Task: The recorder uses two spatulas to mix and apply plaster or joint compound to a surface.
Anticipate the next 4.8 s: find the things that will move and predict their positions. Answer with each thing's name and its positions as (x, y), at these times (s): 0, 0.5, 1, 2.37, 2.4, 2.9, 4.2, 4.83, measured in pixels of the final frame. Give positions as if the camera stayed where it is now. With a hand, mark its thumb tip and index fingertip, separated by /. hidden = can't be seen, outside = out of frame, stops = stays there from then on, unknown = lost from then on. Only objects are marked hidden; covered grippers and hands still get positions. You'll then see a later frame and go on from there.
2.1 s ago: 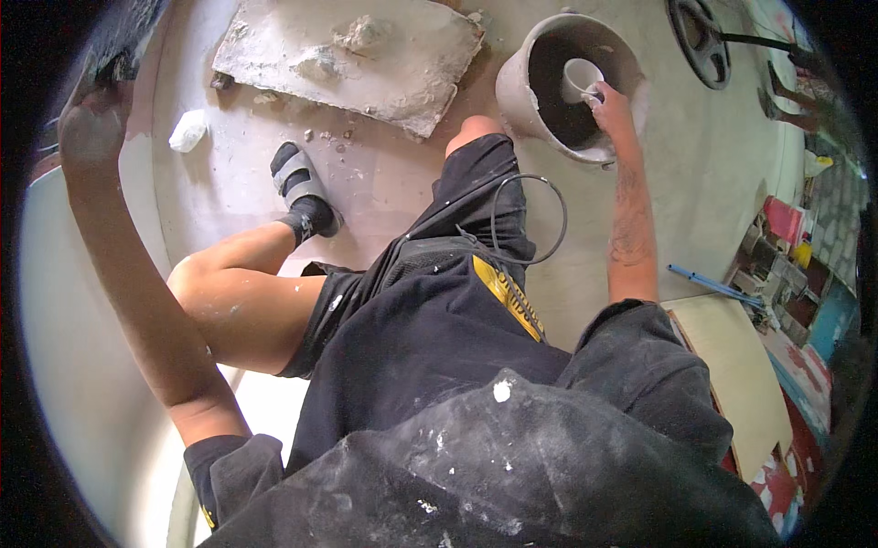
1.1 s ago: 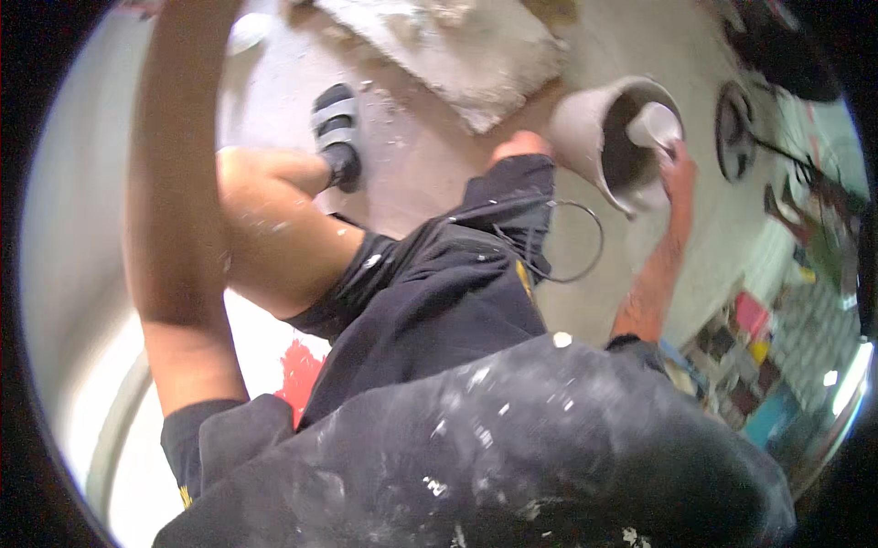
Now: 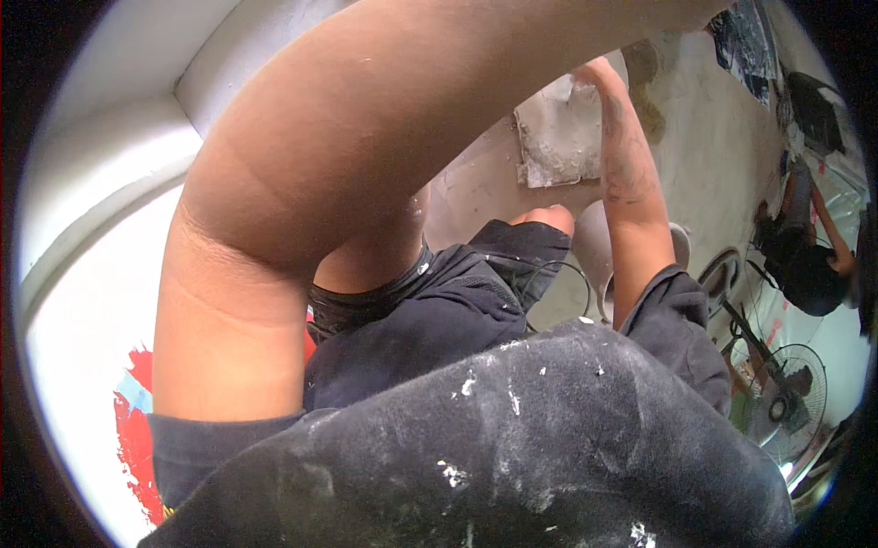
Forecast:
small white plastic cup: (582, 88) (586, 81) (592, 82) (640, 272) stops
dark blue steel scraper: (742, 47) (746, 46) (734, 49) (699, 62) (698, 60) (710, 75) (441, 43) (396, 76)
dark blue steel scraper: hidden hidden hidden hidden hidden (687, 103) (660, 175) (579, 16)
left hand: outside outside outside (676, 28)/(677, 37) (670, 30)/(673, 37) (688, 58)/(682, 64) (438, 143)/(433, 100) (394, 52)/(390, 57)
right hand: (558, 59)/(567, 60) (564, 57)/(570, 60) (605, 66)/(611, 66) (690, 146)/(690, 132) (695, 149)/(693, 133) (695, 95)/(683, 83) (687, 202)/(684, 178) (579, 27)/(573, 17)

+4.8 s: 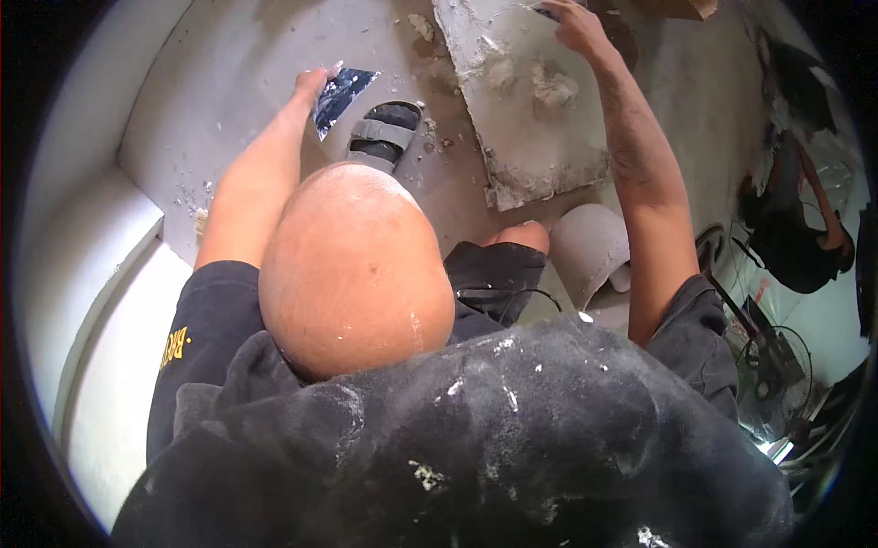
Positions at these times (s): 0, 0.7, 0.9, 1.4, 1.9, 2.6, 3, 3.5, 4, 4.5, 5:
dark blue steel scraper: (547, 11) (542, 49) (557, 55) (555, 68) (518, 85) (502, 77) (524, 80) (520, 83) (542, 99) (559, 109) (535, 96)
lump of off-white plaster: (535, 81) (528, 80) (531, 77) (527, 77) (516, 63) (539, 73) (534, 62) (530, 64) (535, 73) (546, 79) (543, 76)
right hand: (548, 25)/(540, 12) (555, 61)/(533, 52) (576, 57)/(556, 47) (575, 71)/(561, 56) (529, 84)/(542, 76) (515, 81)/(522, 72) (538, 84)/(543, 76) (533, 84)/(538, 72) (549, 103)/(555, 91) (550, 123)/(560, 106) (530, 110)/(536, 98)

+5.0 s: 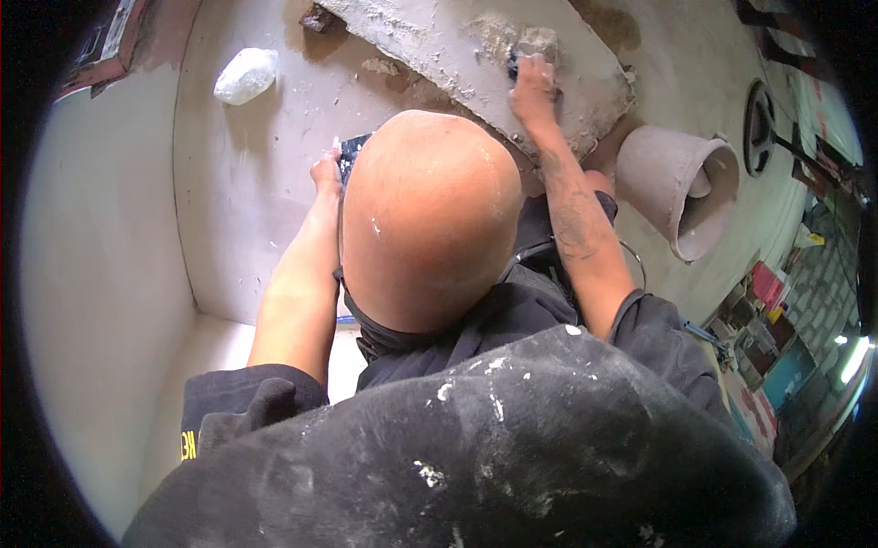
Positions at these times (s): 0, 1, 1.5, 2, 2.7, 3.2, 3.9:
dark blue steel scraper: (353, 153) (353, 156) (355, 159) (360, 165) stops
dark blue steel scraper: (521, 63) (534, 57) (549, 53) (558, 56) (518, 41) (502, 30) (499, 25)
lump of off-white plaster: (514, 40) (509, 47) (511, 49) (512, 50) (503, 44) stops
right hand: (526, 78)/(524, 64) (545, 67)/(540, 57) (559, 61)/(553, 47) (559, 48)/(559, 42) (542, 42)/(529, 36) (523, 26)/(511, 22) (523, 22)/(507, 20)

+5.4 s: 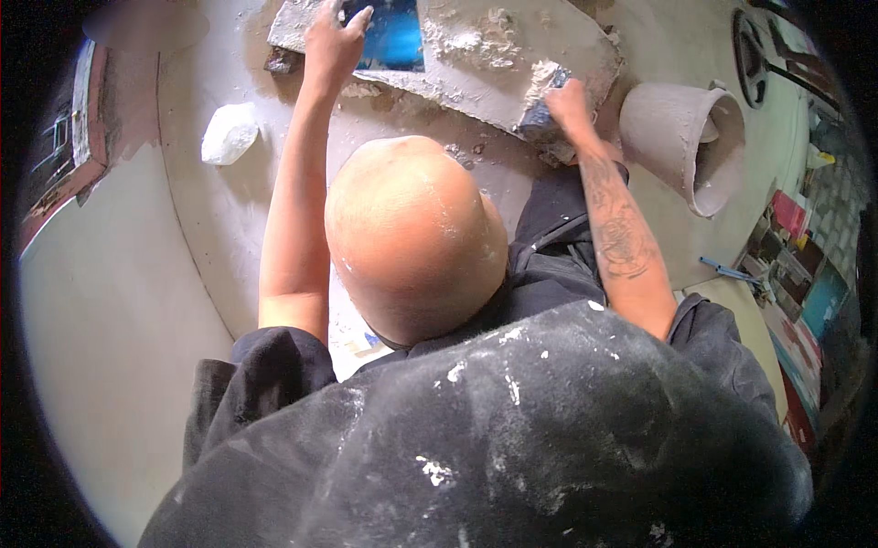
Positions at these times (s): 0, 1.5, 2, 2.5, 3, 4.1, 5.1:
dark blue steel scraper: (388, 34) (408, 105) (405, 98) (398, 91) (400, 85) (402, 83) (400, 62)
dark blue steel scraper: (545, 103) (486, 32) (480, 23) (553, 22) outside (559, 56) (489, 53)
lump of off-white plaster: (479, 42) (458, 36) (461, 40) (481, 37) (467, 43) (479, 49) (462, 36)
left hand: (368, 6)/outside (385, 100)/(375, 98) (385, 90)/(375, 89) (377, 79)/(370, 78) (380, 71)/(366, 67) (381, 69)/(361, 62) (387, 42)/(362, 37)
right hand: (551, 91)/(553, 92) (505, 33)/(489, 24) (497, 28)/(483, 16) (560, 26)/(556, 19) (503, 3)/outside (557, 51)/(556, 43) (487, 31)/(489, 35)

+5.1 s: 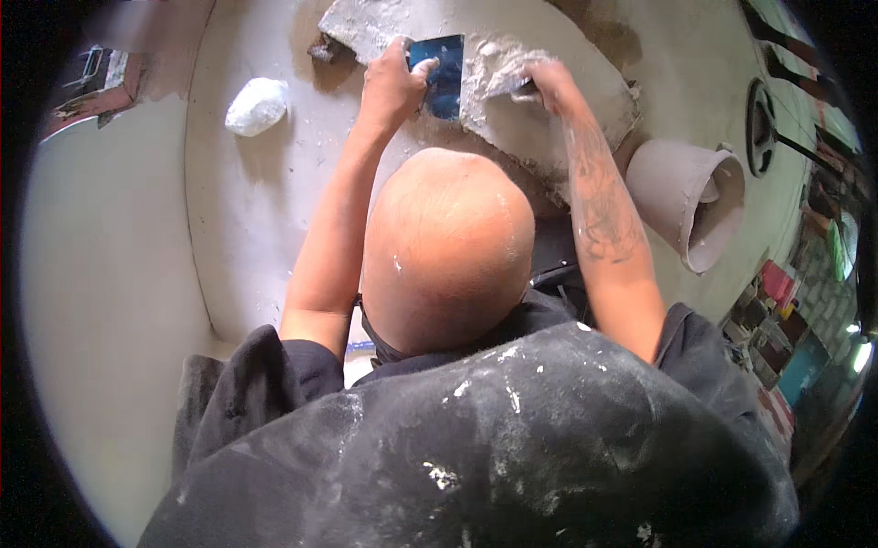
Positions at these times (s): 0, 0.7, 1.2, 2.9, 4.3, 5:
dark blue steel scraper: (438, 75) (512, 74) (501, 19) (351, 174) stops
dark blue steel scraper: (519, 86) (538, 52) (575, 81) (481, 73) (496, 66) (517, 61)
lump of off-white plaster: (497, 66) (507, 63) (516, 62) (493, 48) (494, 50) (496, 55)
left hand: (431, 53)/(409, 43) (524, 44)/(524, 35) outside (332, 170)/(336, 169) stops
right hand: (521, 65)/(522, 70) (518, 70)/(520, 68) (581, 103)/(582, 99) (504, 81)/(495, 69) (515, 75)/(507, 67) (533, 70)/(524, 62)

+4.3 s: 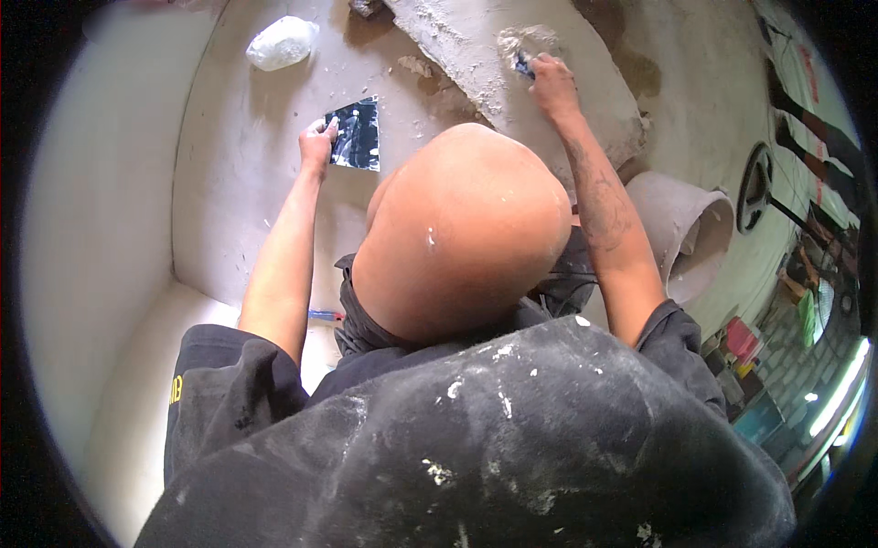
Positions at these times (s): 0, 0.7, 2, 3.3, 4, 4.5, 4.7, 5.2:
dark blue steel scraper: (354, 134) (352, 135) (354, 135) (398, 99) (570, 36) (543, 26) (584, 24) (547, 48)
dark blue steel scraper: (523, 64) (545, 65) (568, 44) (551, 85) (556, 65) (604, 77) (566, 86) (566, 61)
lump of off-white plaster: (525, 49) (526, 54) (526, 50) (546, 66) (548, 67) (550, 67) (549, 64) (535, 74)
left hand: (336, 122)/(339, 126) (336, 123)/(340, 127) (336, 124)/(339, 126) (386, 89)/(386, 87) (570, 34)/(562, 16) (553, 17)/(560, 6) (581, 16)/(599, 6) (577, 34)/(581, 32)
right hand: (538, 77)/(532, 68) (557, 76)/(550, 67) (586, 51)/(571, 41) (569, 89)/(574, 86) (572, 74)/(571, 68) (628, 107)/(627, 101) (589, 100)/(588, 91) (570, 67)/(569, 55)

